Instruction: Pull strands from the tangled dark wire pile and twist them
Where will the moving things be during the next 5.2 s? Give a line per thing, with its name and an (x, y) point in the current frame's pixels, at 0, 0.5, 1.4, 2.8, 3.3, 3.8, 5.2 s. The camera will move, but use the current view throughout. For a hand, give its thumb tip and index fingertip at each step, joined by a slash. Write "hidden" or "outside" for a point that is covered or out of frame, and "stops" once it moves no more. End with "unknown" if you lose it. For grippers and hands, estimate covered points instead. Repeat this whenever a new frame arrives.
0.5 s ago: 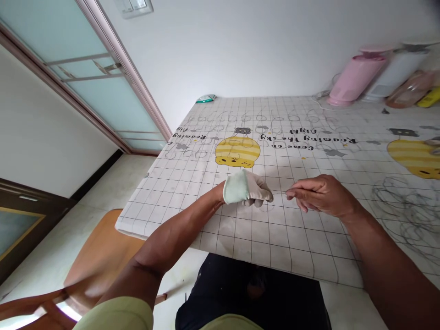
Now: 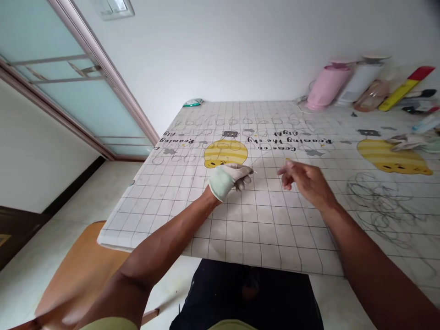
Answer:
thin dark wire strand: (265, 172) (263, 178) (261, 177) (269, 183) (260, 184) (256, 181) hidden
left hand: (251, 170)/(253, 175) (258, 178)/(258, 183) (256, 173)/(257, 177) (261, 192)/(258, 199) (273, 200)/(266, 208) (273, 200)/(268, 208) (263, 201)/(262, 201)
right hand: (287, 165)/(279, 177) (275, 168)/(269, 166) (264, 180)/(267, 188) (273, 175)/(275, 181) (250, 164)/(251, 167) (241, 162)/(244, 164) outside

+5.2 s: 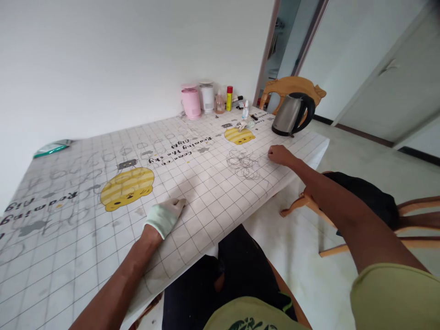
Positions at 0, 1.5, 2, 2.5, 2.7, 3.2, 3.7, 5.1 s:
thin dark wire strand: hidden (254, 140) (190, 174) (157, 188) (158, 188) (159, 186) (156, 182) (154, 189)
left hand: (182, 206)/(184, 206) (183, 202)/(183, 209) (180, 193)/(186, 190) (153, 185)/(158, 191) (154, 185)/(159, 191) (155, 186)/(158, 187) (153, 186)/(157, 186) (155, 195)/(157, 196)
right hand: (271, 156)/(269, 157) (261, 133)/(260, 137) (190, 152)/(191, 152) (162, 172)/(167, 173) (163, 174)/(168, 174) (159, 180)/(166, 179) (157, 176)/(159, 182) (157, 185)/(153, 183)

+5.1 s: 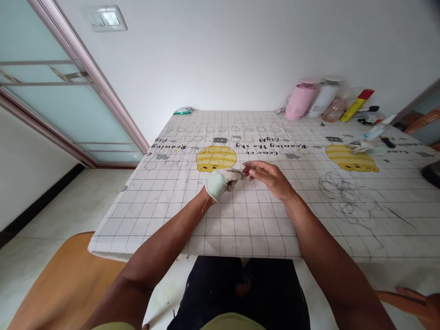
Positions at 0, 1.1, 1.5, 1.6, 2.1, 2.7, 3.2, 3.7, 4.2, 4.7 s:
thin dark wire strand: (244, 172) (249, 178) (242, 172) (244, 171) (242, 176) (249, 176) (250, 174) (255, 173) (250, 177) (252, 172)
left hand: (243, 177)/(242, 179) (250, 182)/(249, 187) (240, 168)/(241, 166) (238, 168)/(240, 163) (243, 172)/(245, 177) (242, 181)/(240, 188) (241, 182)/(236, 190) (247, 179)/(247, 188) (248, 180)/(245, 185) (247, 177)/(248, 181)
right hand: (251, 170)/(245, 166) (249, 172)/(248, 182) (242, 176)/(245, 184) (247, 175)/(251, 185) (244, 185)/(241, 191) (253, 169)/(258, 179) (254, 167)/(262, 179) (261, 159)/(258, 171) (251, 174)/(249, 172) (262, 163)/(255, 162)

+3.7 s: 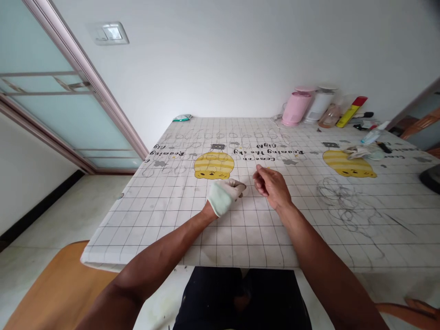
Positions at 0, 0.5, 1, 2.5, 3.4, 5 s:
thin dark wire strand: (251, 180) (246, 184) (248, 179) (244, 177) (240, 180) (248, 181)
left hand: (244, 186)/(243, 195) (244, 187)/(241, 192) (244, 184)/(244, 188) (239, 178)/(241, 175) (234, 187)/(239, 182) (253, 201)/(254, 205)
right hand: (257, 166)/(255, 177) (247, 182)/(245, 179) (257, 170)/(251, 169) (249, 180)/(245, 181) (245, 185)/(243, 189) (244, 166)/(243, 168)

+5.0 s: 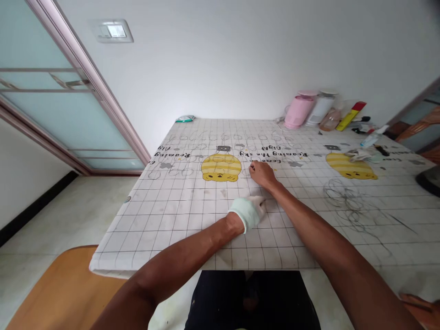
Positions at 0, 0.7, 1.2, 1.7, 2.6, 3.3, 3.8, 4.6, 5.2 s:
thin dark wire strand: hidden hidden hidden (380, 202) (319, 179) (260, 190) (261, 191) (257, 180) (253, 177)
left hand: (263, 203)/(264, 207) (259, 198)/(258, 198) (260, 198)/(258, 198) (260, 199)/(258, 199) (266, 190)/(263, 186) (255, 183)/(258, 191) (258, 189)/(261, 195) (254, 179)/(257, 180) (249, 178)/(252, 177)
right hand: (252, 168)/(250, 170) (415, 211)/(406, 212) (383, 201)/(379, 197) (406, 197)/(403, 197) (331, 171)/(327, 170) (263, 188)/(264, 192) (263, 191)/(264, 196) (264, 176)/(259, 181) (259, 179)/(254, 179)

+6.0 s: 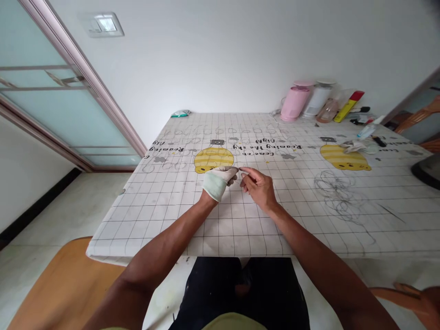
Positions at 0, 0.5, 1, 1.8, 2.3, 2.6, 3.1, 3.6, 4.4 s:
thin dark wire strand: (239, 170) (242, 171) (250, 172) (248, 178) (250, 178) (252, 178) (251, 178) (252, 179) (238, 173)
left hand: (237, 169)/(238, 174) (241, 173)/(239, 177) (246, 174)/(249, 179) (244, 182)/(243, 191) (245, 182)/(247, 189) (248, 181)/(251, 187) (245, 182)/(248, 188) (249, 181)/(253, 184) (235, 166)/(239, 169)
right hand: (243, 175)/(238, 171) (247, 170)/(241, 172) (252, 170)/(251, 174) (250, 173)/(250, 176) (255, 166)/(252, 175) (257, 165)/(256, 174) (252, 170)/(251, 180) (254, 168)/(254, 177) (238, 178)/(238, 181)

